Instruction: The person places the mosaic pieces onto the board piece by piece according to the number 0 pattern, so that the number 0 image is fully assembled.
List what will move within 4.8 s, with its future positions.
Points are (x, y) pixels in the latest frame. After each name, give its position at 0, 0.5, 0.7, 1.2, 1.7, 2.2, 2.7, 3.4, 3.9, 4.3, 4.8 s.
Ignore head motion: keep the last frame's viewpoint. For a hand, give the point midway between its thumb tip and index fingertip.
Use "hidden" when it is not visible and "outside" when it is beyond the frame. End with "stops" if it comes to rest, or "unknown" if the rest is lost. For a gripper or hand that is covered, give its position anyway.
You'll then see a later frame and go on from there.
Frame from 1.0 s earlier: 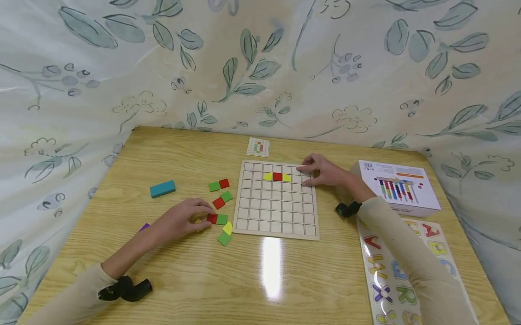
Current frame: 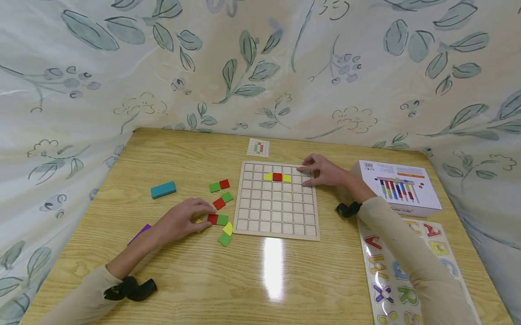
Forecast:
red square tile: (212, 218) (213, 218) (213, 203) (282, 190) (287, 187) stops
left hand: (214, 221) (214, 221) (216, 208) (284, 193) (290, 189) (291, 192) (233, 198) (219, 207) (219, 206) (216, 208) (212, 205)

